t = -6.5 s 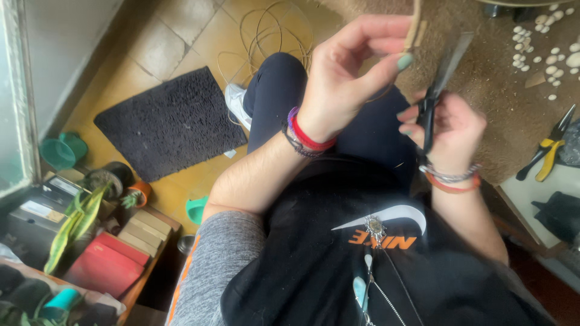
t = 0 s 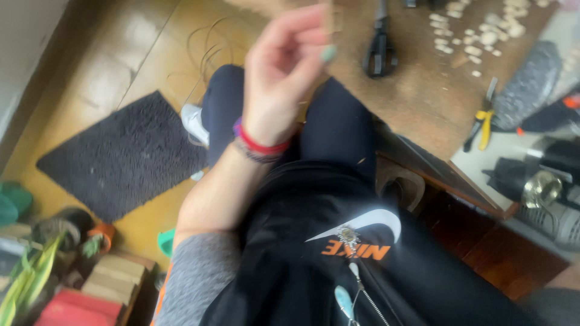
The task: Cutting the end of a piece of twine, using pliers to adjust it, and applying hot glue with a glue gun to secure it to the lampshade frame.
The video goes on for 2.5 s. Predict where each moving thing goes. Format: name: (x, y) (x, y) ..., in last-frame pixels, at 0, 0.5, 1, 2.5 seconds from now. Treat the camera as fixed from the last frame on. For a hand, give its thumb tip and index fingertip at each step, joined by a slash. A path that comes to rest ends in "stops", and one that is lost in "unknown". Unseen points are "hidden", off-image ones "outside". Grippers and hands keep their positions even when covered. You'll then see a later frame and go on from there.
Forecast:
piece of tan twine: (328, 23) (288, 33) (291, 31) (324, 70)
left hand: (333, 56)/(324, 18) (294, 59)/(291, 36) (303, 64)/(298, 56) (315, 67)/(340, 64)

